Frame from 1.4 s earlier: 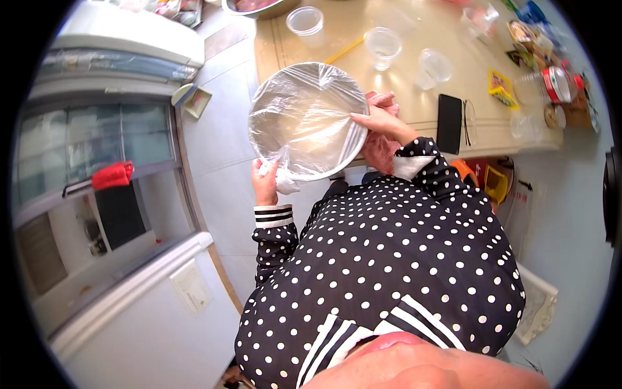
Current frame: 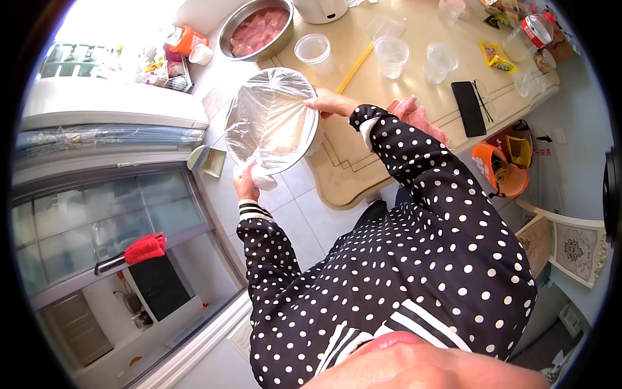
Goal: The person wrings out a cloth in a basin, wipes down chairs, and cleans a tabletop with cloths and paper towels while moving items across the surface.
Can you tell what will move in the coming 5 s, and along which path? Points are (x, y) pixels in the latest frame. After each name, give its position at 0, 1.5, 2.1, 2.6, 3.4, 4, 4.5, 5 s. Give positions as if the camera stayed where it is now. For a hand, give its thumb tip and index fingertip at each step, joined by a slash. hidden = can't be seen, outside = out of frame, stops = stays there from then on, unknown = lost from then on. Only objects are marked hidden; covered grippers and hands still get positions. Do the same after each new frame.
metal basin covered with plastic wrap: (272, 121) (289, 79) (293, 80) (298, 96) stops
white paper towel: (262, 179) (273, 137) (290, 143) (329, 129) (357, 142) (329, 143) (306, 155) (327, 185)
pink cloth: (418, 119) (418, 119) (394, 138) (401, 136) (347, 134) (364, 122) (410, 127) (403, 131)
yellow-handled fly swatter: (363, 56) (353, 84) (356, 76) (359, 75) (362, 84) (347, 87) (341, 99) (341, 99)
left hand: (251, 164)/(246, 160) (262, 120)/(261, 118) (275, 120)/(278, 120) (331, 129)/(324, 121) (359, 136)/(350, 133) (327, 141)/(323, 135) (310, 150)/(302, 143) (313, 172)/(312, 162)
right hand: (302, 103)/(300, 95) (347, 83)/(348, 76) (383, 151)/(378, 134) (394, 138)/(384, 128) (335, 147)/(330, 140) (359, 134)/(352, 122) (422, 140)/(406, 120) (408, 142)/(401, 130)

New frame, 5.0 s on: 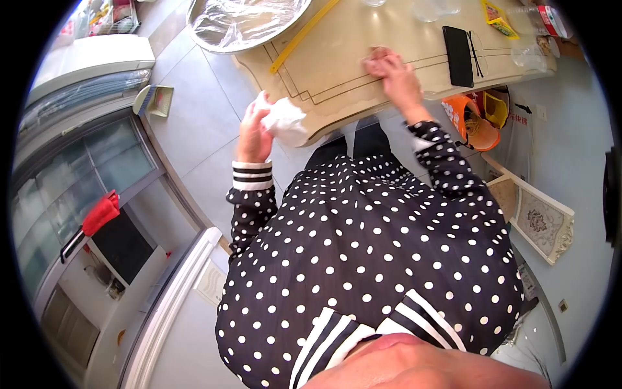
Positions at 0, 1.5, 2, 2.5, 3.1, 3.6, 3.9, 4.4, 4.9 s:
white paper towel: (285, 121) (298, 120) (237, 62) (235, 60) (262, 74) (312, 115) (294, 116) (313, 103) (341, 98)
pink cloth: (383, 64) (378, 77) (378, 76) (380, 74) (380, 76) (382, 75) (390, 73) (396, 72) (295, 87)
left hand: (268, 106)/(266, 93) (306, 133)/(298, 113) (264, 68)/(246, 59) (250, 62)/(234, 53) (266, 84)/(262, 68) (333, 127)/(316, 105) (306, 127)/(290, 109) (329, 115)/(309, 97) (292, 86)/(288, 72)
right hand: (386, 77)/(379, 63) (380, 91)/(373, 74) (381, 93)/(371, 76) (382, 92)/(373, 74) (380, 95)/(371, 76) (381, 91)/(372, 74) (387, 81)/(383, 66) (399, 77)/(393, 59) (321, 68)/(315, 52)

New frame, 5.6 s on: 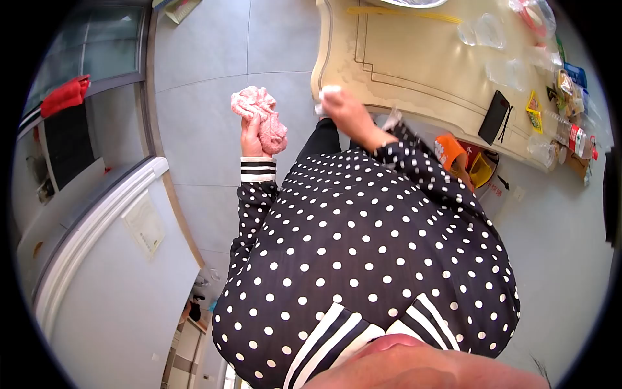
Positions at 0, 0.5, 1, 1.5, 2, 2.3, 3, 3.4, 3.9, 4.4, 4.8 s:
white paper towel: (328, 98) (331, 79) (387, 111) (418, 122) (463, 110) (467, 109) (424, 120) (478, 127) (459, 130) (470, 117) (471, 113)
pink cloth: (259, 117) (259, 120) (262, 112) (256, 103) (267, 96) (279, 89) (313, 66) (330, 43) (355, 75) stops
left hand: (254, 114)/(250, 101) (255, 114)/(253, 103) (259, 106)/(262, 96) (261, 103)/(263, 87) (271, 99)/(277, 85) (288, 93)/(294, 76) (330, 67)/(333, 55) (356, 69)/(336, 35) (395, 104)/(374, 74) (442, 100)/(432, 66) (492, 57)/(477, 15)
right hand: (331, 109)/(326, 102) (335, 82)/(330, 77) (388, 126)/(383, 120) (412, 126)/(414, 116) (434, 111)/(445, 100) (438, 114)/(448, 101) (409, 125)/(413, 110) (491, 139)/(486, 126) (440, 145)/(447, 132) (459, 132)/(462, 117) (460, 126)/(464, 110)

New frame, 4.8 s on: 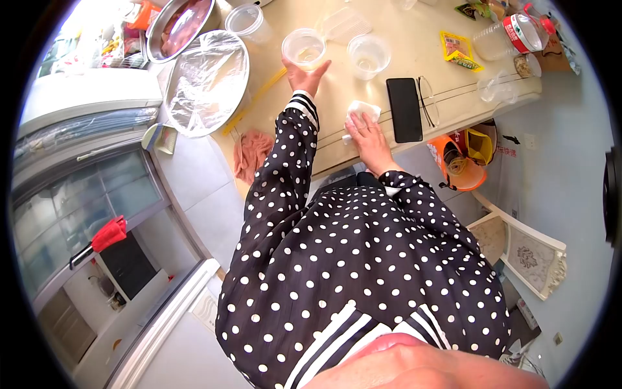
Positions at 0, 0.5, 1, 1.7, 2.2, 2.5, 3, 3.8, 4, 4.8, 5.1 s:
white paper towel: (362, 117) (341, 95) (305, 46) (329, 75) (331, 85) stops
yellow-handled fly swatter: (274, 80) (274, 80) (274, 80) (274, 80) (280, 55) (275, 57) outside (548, 177) (563, 183) hidden hidden
clear plastic cup: (304, 50) (282, 84) (269, 108) stops
left hand: (329, 62)/(291, 47) (307, 92)/(281, 81) (293, 114)/(271, 103) (246, 128)/(240, 116) (237, 129)/(231, 128) (232, 124)/(226, 121) (264, 103)/(261, 98) (469, 202)/(470, 195) (490, 203)/(491, 196) (514, 143)/(515, 139) (513, 131)/(514, 125)
right hand: (356, 137)/(348, 122) (336, 111)/(327, 98) (297, 59)/(290, 47) (320, 99)/(313, 85) (357, 158)/(351, 143) (357, 172)/(352, 158) (368, 178)/(364, 160) (525, 214)/(524, 207) (536, 214)/(538, 208) (584, 96)/(585, 90) unknown

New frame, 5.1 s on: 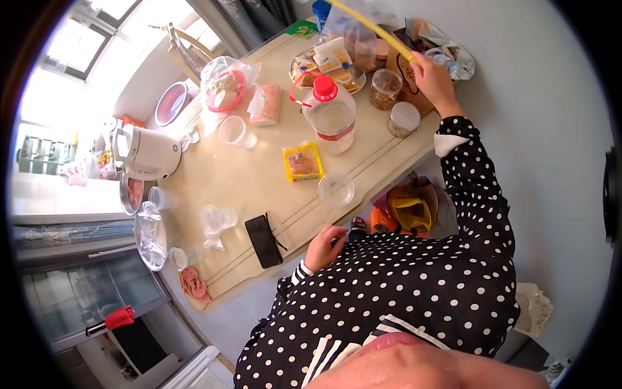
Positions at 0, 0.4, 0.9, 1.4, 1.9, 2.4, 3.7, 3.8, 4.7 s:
white paper towel: (213, 236) (213, 236) (213, 236) (213, 236) (213, 236) (213, 236) (216, 236) (213, 232) (199, 175)
yellow-handled fly swatter: (364, 21) (395, 18) (392, 24) (379, 32) stops
clear plastic cup: (219, 218) (219, 218) (219, 218) (219, 218) (219, 218) (217, 216) (179, 233) stops
left hand: (343, 239)/(345, 232) (342, 232)/(343, 224) (324, 249)/(324, 242) (240, 276)/(238, 274) (224, 278)/(223, 275) (219, 265)/(211, 257) (227, 235)/(216, 230) (223, 220)/(211, 216) (207, 171)/(199, 167)
right hand: (415, 62)/(414, 54) (444, 44)/(444, 46) (446, 67)/(448, 63) (284, 277)/(286, 276) (225, 239)/(218, 207) (219, 233)/(209, 206) (185, 238)/(169, 219) (185, 231)/(172, 210) (256, 221)/(251, 209)

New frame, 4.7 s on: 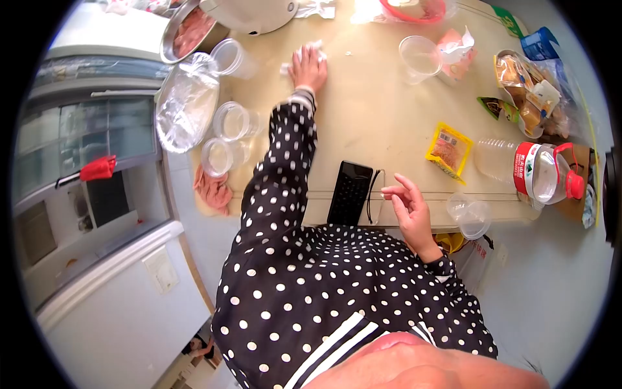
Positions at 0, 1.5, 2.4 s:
white paper towel: (304, 58) (333, 100) (330, 139)
yellow snack packet: (449, 151) (449, 151) (373, 120)
left hand: (325, 63)/(312, 49) (342, 111)/(344, 93) (341, 157)/(342, 135)
right hand: (394, 198)/(396, 177) (414, 220)/(415, 207) (387, 146)/(386, 141)

